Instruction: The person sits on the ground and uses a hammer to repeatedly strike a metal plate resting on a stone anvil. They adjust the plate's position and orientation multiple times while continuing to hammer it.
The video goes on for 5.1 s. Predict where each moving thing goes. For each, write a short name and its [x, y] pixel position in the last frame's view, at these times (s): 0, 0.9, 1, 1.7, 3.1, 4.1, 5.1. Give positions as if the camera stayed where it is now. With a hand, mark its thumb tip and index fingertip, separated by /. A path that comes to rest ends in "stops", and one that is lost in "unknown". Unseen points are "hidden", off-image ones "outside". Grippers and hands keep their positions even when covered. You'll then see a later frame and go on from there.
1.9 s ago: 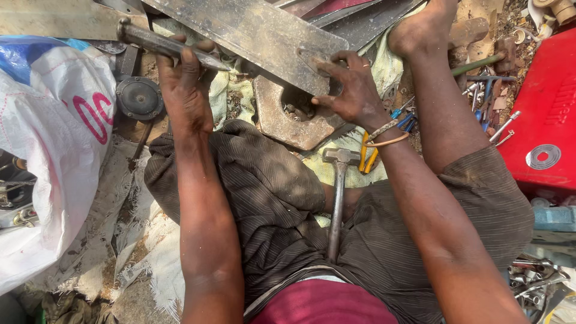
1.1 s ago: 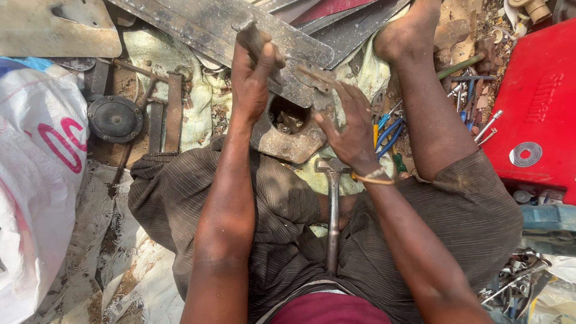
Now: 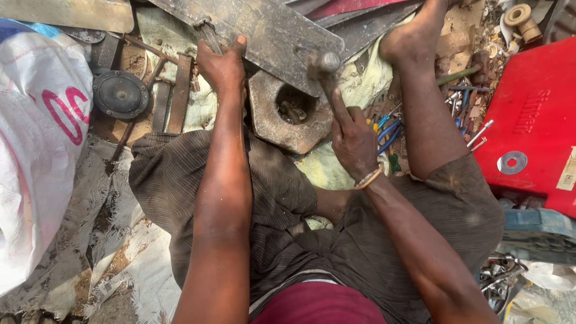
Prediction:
steel hammer: [338, 103] [339, 133] [338, 131] [337, 131] [355, 138] [477, 85] [527, 115]
steel chisel: [212, 41] [193, 64] [197, 52] [309, 60] [323, 66] [330, 65] [331, 69]
left hand: [243, 49]/[204, 52] [207, 49]/[201, 59] [209, 43]/[211, 44] [318, 67]/[318, 49] [329, 76]/[332, 54] [334, 79]/[329, 76] [333, 81]/[332, 66]
right hand: [333, 121]/[339, 84] [336, 148]/[339, 118] [336, 150]/[341, 119] [336, 152]/[342, 121] [346, 152]/[361, 122] [449, 99]/[495, 62] [425, 118]/[466, 87]

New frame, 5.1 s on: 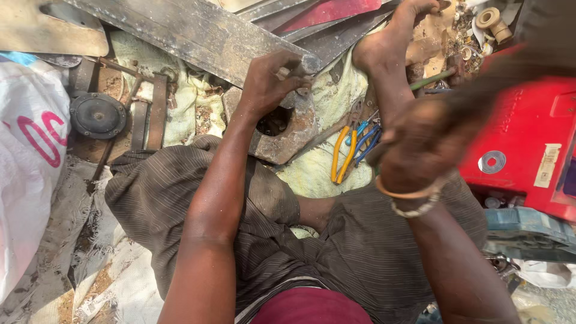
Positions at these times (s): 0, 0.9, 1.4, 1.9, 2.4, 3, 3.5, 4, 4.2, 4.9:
steel hammer: [472, 99] [510, 139] [540, 134] [355, 178] [350, 180] [344, 114] [346, 105] [335, 202] [340, 197] [347, 162]
steel chisel: [302, 68] [296, 72] [294, 64] [275, 44] [284, 60] [297, 90] [296, 63] [274, 48] [280, 59] [246, 38]
left hand: [305, 79]/[303, 65] [299, 78]/[295, 72] [294, 67]/[293, 66] [281, 44]/[283, 44] [289, 72]/[288, 63] [298, 83]/[292, 72] [301, 78]/[301, 65] [281, 64]/[276, 58] [287, 73]/[284, 66] [254, 55]/[251, 53]
right hand: [381, 109]/[417, 75] [451, 113]/[522, 71] [484, 92]/[484, 66] [348, 175]/[343, 174] [343, 188]/[339, 186] [325, 121]/[333, 114] [330, 125]/[340, 130] [327, 203]/[327, 213] [333, 198]/[332, 207] [339, 178]/[338, 192]

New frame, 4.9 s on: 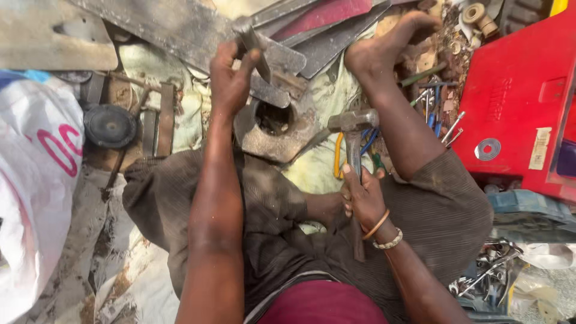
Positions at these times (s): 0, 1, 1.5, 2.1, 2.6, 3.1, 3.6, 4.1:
steel hammer: [354, 164] [335, 262] stops
long grey metal fan blade: [184, 34] [167, 6] [236, 104] [189, 52] [324, 244] [308, 228] [262, 186] [241, 185]
small rusty metal bracket: [288, 81] [280, 74] [265, 117] [260, 82] [377, 245] [347, 245] [326, 193] [327, 194]
left hand: [263, 66]/[259, 64] [193, 62]/[185, 69] [218, 87]/[202, 85] [186, 76]/[166, 73] [263, 211]/[251, 205] [280, 206]/[264, 195] [283, 206]/[276, 208] [293, 195]/[290, 145]
right hand: [348, 179]/[347, 194] [255, 3]/[259, 0] [536, 309]/[544, 307] outside/[538, 319] [356, 231]/[355, 225] [338, 245]/[340, 234] [308, 195]/[301, 192] [363, 154]/[361, 147]

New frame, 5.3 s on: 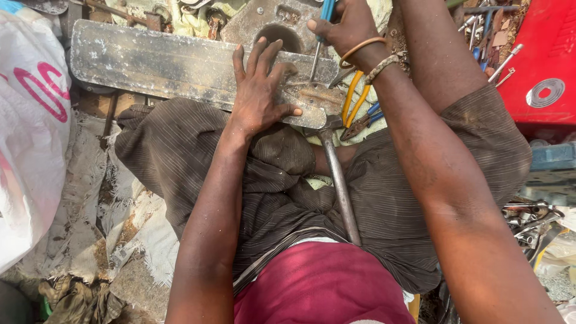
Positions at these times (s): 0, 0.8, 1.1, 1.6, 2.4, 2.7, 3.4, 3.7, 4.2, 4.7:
long grey metal fan blade: [198, 70] [206, 55] [200, 56] [199, 25] [237, 68] [263, 145] [263, 145] [263, 145] [259, 156] [316, 119]
small rusty metal bracket: [318, 95] [321, 106] [322, 111] [319, 96] [306, 120] [285, 120] outside hidden hidden hidden
blue-handled screwdriver: [324, 25] [344, 52] [351, 62] [324, 53] [390, 91] [362, 104] [370, 102] stops
left hand: [301, 115]/[294, 71] [307, 114]/[308, 50] [308, 102]/[301, 62] [306, 24]/outside [288, 117]/[288, 85] [269, 121]/[259, 110] outside [167, 229]/[144, 233] [242, 181]/[236, 174] [256, 172]/[245, 165]
right hand: [314, 20]/[325, 21] [291, 92]/[292, 100] [395, 2]/[383, 27] outside/[342, 15] [376, 82]/[384, 88] [354, 132]/[356, 130] [348, 131]/[353, 129] [348, 134]/[351, 132] [336, 126]/[322, 115] [379, 64]/[373, 67]

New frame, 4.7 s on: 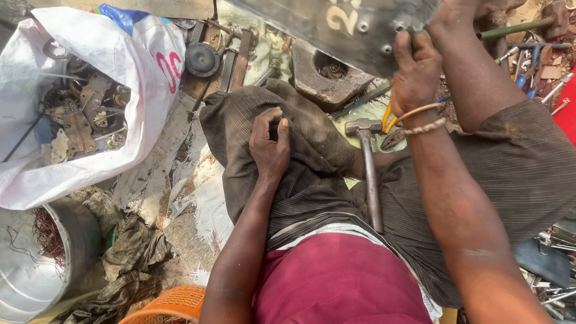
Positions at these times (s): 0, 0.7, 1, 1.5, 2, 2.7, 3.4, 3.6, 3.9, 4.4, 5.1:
long grey metal fan blade: [333, 22] hidden hidden hidden hidden outside stops
left hand: [284, 118]/[277, 111] [284, 94]/[278, 89] [281, 91]/[275, 84] [264, 41]/[261, 39] [276, 23]/[274, 22] [277, 23]/[275, 23] [279, 25]/[276, 25] [279, 25]/[277, 26] [279, 27]/[275, 27] [280, 30]/[275, 32] [280, 30]/[276, 32]
right hand: [396, 37]/[393, 42] [329, 21]/[329, 20] [339, 4]/[341, 6] [357, 2]/[358, 1] outside/[351, 3] [396, 2]/[391, 9] [344, 19]/[348, 24] [362, 10]/[363, 12] [340, 25]/[339, 29] [341, 24]/[348, 28] [337, 23]/[345, 30]

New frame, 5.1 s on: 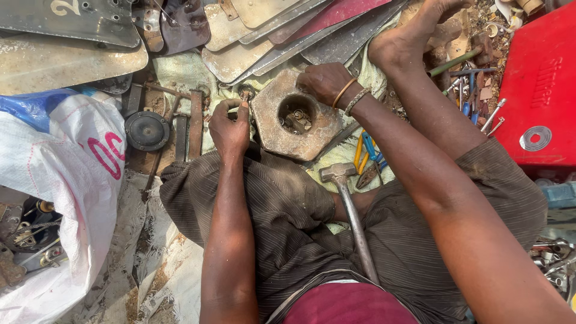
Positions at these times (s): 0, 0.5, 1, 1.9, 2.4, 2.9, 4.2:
left hand: [245, 104]/[239, 104] [245, 104]/[241, 104] [244, 104]/[240, 105] [242, 102]/[237, 100] [236, 113]/[234, 108] [311, 139]/[307, 141] [316, 166]/[309, 164]
right hand: [300, 83]/[308, 88] [316, 80]/[318, 79] [303, 87]/[303, 89] [570, 254]/[567, 248] outside [510, 308]/[506, 310] [511, 288]/[511, 280]

